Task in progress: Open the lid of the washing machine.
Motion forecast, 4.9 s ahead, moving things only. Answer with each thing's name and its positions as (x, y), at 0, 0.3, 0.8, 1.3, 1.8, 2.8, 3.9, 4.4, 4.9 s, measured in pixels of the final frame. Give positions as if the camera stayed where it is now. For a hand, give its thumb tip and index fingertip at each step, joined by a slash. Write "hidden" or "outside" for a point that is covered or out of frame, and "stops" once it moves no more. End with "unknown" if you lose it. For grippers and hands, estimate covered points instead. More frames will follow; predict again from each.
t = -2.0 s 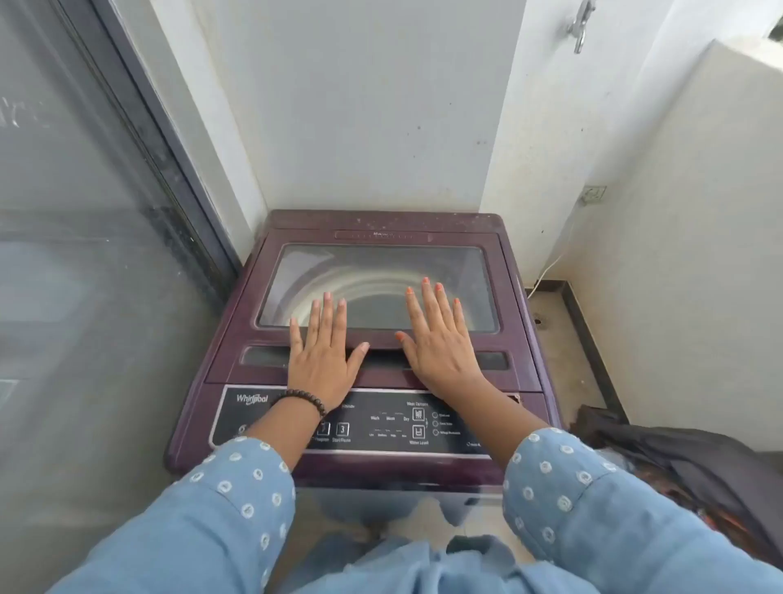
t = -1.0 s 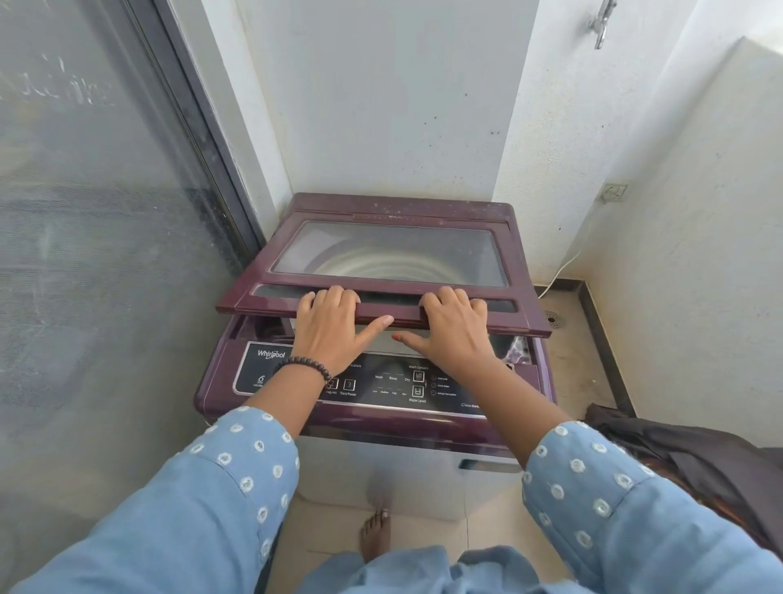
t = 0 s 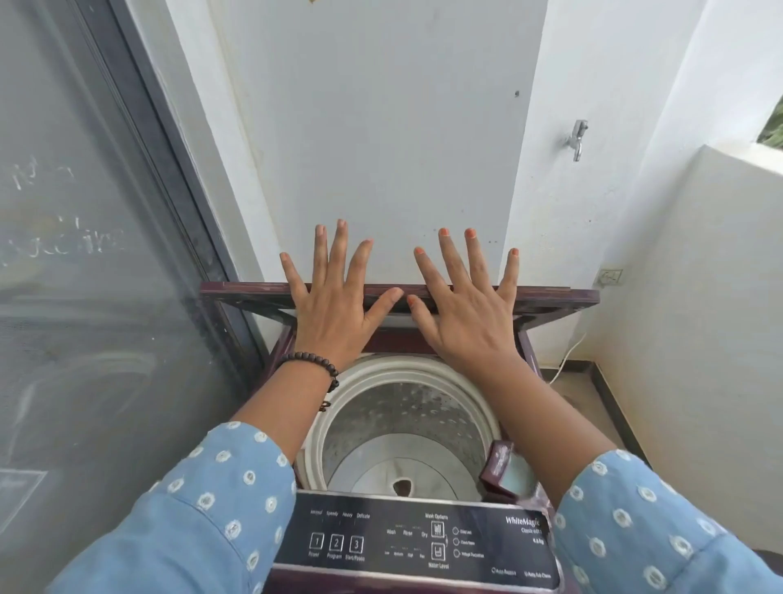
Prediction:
maroon washing machine lid with glass window: (399, 314) (400, 285) (401, 259) (397, 255) (396, 258) (400, 257) (403, 261) (397, 257) (397, 257)
left hand: (395, 285)/(365, 240) (382, 227)/(368, 189) (388, 174)/(373, 140) (388, 156)/(376, 167) (391, 153)/(380, 124) (382, 183)/(380, 166) (390, 192)/(378, 166) (396, 223)/(378, 186) (398, 316)/(380, 289)
right hand: (413, 294)/(425, 250) (422, 240)/(427, 210) (428, 178)/(435, 168) (433, 159)/(441, 167) (428, 167)/(437, 168) (428, 174)/(437, 164) (428, 190)/(443, 164) (414, 214)/(440, 180) (410, 319)/(435, 301)

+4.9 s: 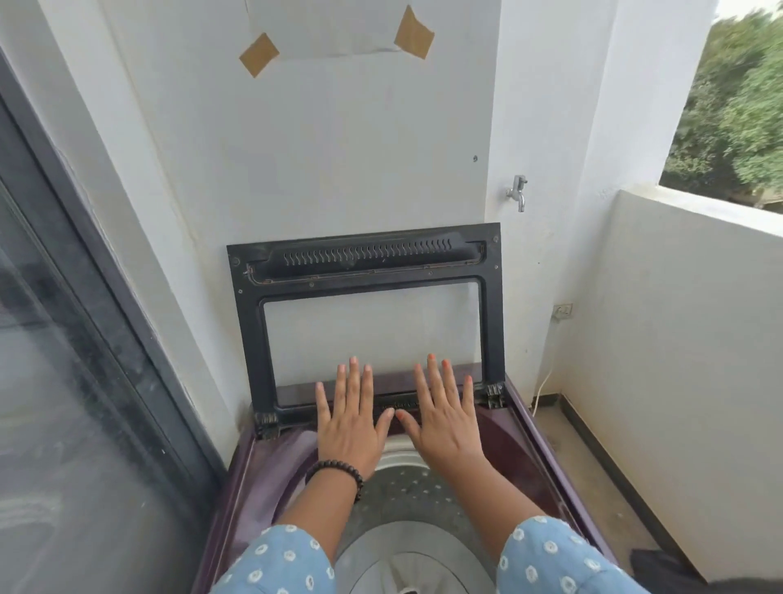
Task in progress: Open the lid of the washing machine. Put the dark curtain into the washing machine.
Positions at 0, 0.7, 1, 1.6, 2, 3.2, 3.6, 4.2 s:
left hand: (386, 403)/(359, 372) (418, 559)/(391, 510) (407, 553)/(380, 493) (430, 560)/(408, 500) (429, 556)/(402, 496) (710, 534)/(652, 462) outside outside
right hand: (400, 405)/(422, 376) (426, 540)/(440, 493) (434, 538)/(446, 480) (439, 536)/(449, 480) (441, 532)/(452, 475) (714, 529)/(717, 477) outside outside

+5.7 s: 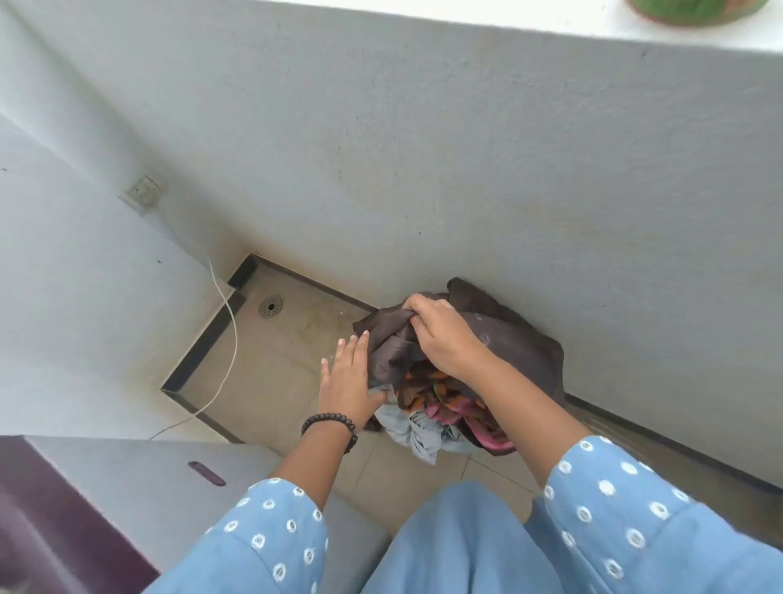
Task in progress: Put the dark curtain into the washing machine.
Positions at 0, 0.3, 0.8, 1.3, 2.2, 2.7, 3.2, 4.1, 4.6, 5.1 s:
dark curtain with eyelets: (483, 343) (431, 358) (415, 374) (418, 387) (403, 385) (412, 366) (415, 368) (428, 341) (437, 343) (416, 367)
left hand: (391, 385)/(361, 328) (362, 365)/(349, 336) (348, 285)/(345, 288) (351, 336)/(339, 302) (352, 284)/(340, 252) (316, 326)/(311, 322) (288, 225)/(293, 215) (363, 321)/(309, 259) (302, 243)/(295, 248) (310, 202)/(328, 184)
right hand: (416, 315)/(406, 319) (395, 276)/(385, 294) (374, 313)/(371, 222) (355, 254)/(335, 252) (367, 288)/(359, 266) (349, 184)/(355, 197) (307, 318)/(300, 128) (384, 101)/(387, 110) (374, 194)/(416, 36) (355, 226)/(363, 175)

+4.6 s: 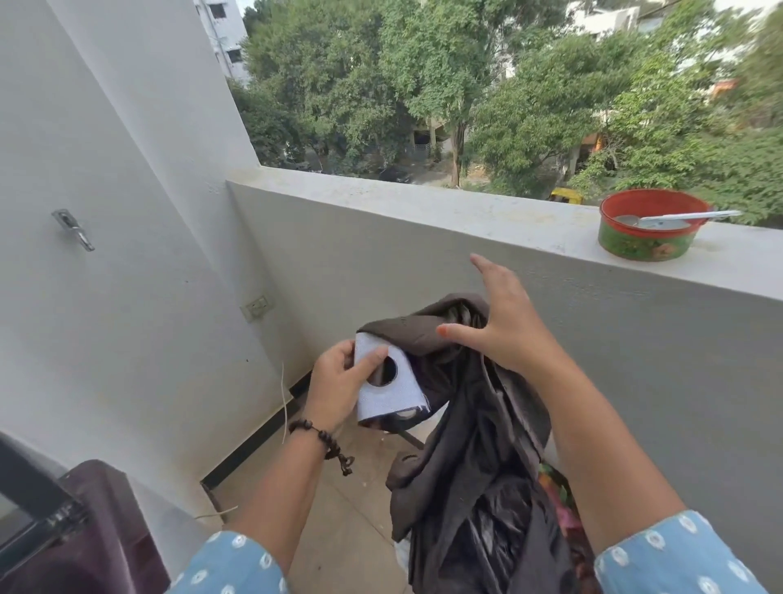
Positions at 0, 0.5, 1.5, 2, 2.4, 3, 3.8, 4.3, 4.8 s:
dark curtain with eyelets: (471, 459) (455, 472) (467, 460) (478, 446) (479, 423) (466, 443) (475, 423) (482, 448) (510, 427)
left hand: (389, 350)/(382, 353) (408, 324)/(411, 318) (458, 335)/(470, 325) (446, 371)/(410, 332) (390, 372)/(388, 382) (441, 320)/(456, 306) (415, 339)/(420, 344) (480, 328)/(481, 329) (452, 404)/(447, 400)
right hand: (437, 327)/(469, 254) (425, 341)/(433, 316) (449, 369)/(441, 289) (467, 344)/(458, 322) (513, 313)/(502, 286) (459, 370)/(460, 320) (516, 323)/(519, 281) (453, 402)/(469, 294) (540, 319)/(543, 284)

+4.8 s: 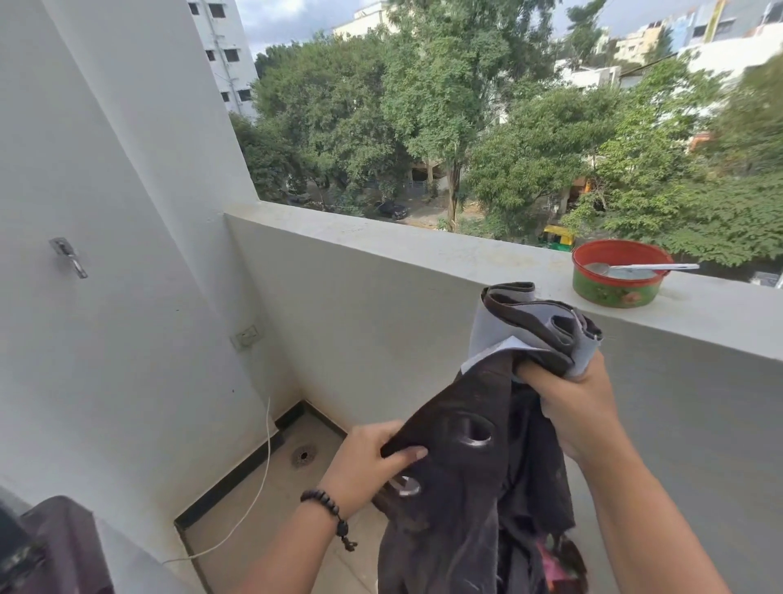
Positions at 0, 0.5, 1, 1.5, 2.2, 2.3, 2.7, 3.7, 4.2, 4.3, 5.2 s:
dark curtain with eyelets: (483, 472) (442, 492) (463, 481) (482, 458) (442, 470) (441, 473) (450, 493) (381, 427) (357, 488) (359, 492) (350, 414)
left hand: (429, 446)/(424, 441) (420, 364)/(422, 361) (436, 366)/(439, 357) (360, 383)/(355, 390) (475, 392)/(428, 298) (477, 404)/(429, 297) (452, 381)/(422, 318) (248, 352)/(265, 341) (368, 440)/(334, 313) (357, 436)/(343, 324) (290, 350)/(297, 347)
right hand: (512, 363)/(513, 330) (442, 425)/(463, 342) (456, 411)/(465, 358) (504, 368)/(522, 328) (423, 387)/(457, 317) (417, 406)/(450, 310) (405, 447)/(469, 310) (412, 392)/(377, 354) (351, 412)/(328, 348) (351, 417)/(333, 348) (352, 476)/(388, 376)

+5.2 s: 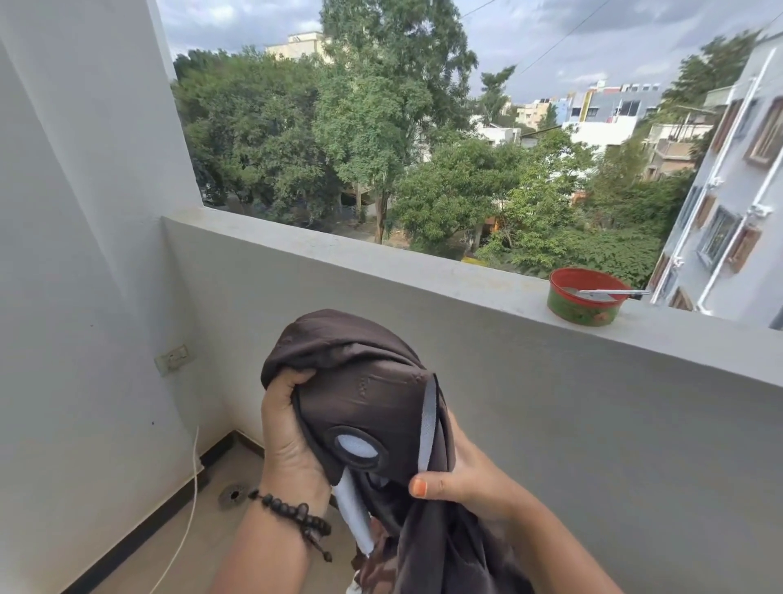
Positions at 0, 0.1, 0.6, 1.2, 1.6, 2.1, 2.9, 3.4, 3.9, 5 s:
dark curtain with eyelets: (385, 429) (375, 428) (411, 444) (415, 479) (380, 461) (381, 433) (401, 442) (416, 500) (370, 411) (383, 457)
left hand: (316, 363)/(332, 359) (308, 365)/(323, 358) (316, 454)/(274, 354) (400, 446)/(390, 362) (321, 417)/(319, 374) (278, 378)/(281, 353) (349, 482)/(263, 387) (392, 456)/(385, 350) (305, 351)/(272, 312) (350, 401)/(317, 346)
right hand: (399, 494)/(409, 389) (389, 503)/(398, 395) (428, 434)/(418, 380) (412, 432)/(362, 379) (435, 462)/(411, 413) (432, 439)/(428, 371) (417, 434)/(428, 364) (387, 447)/(366, 369) (414, 452)/(408, 357) (407, 438)/(404, 326)

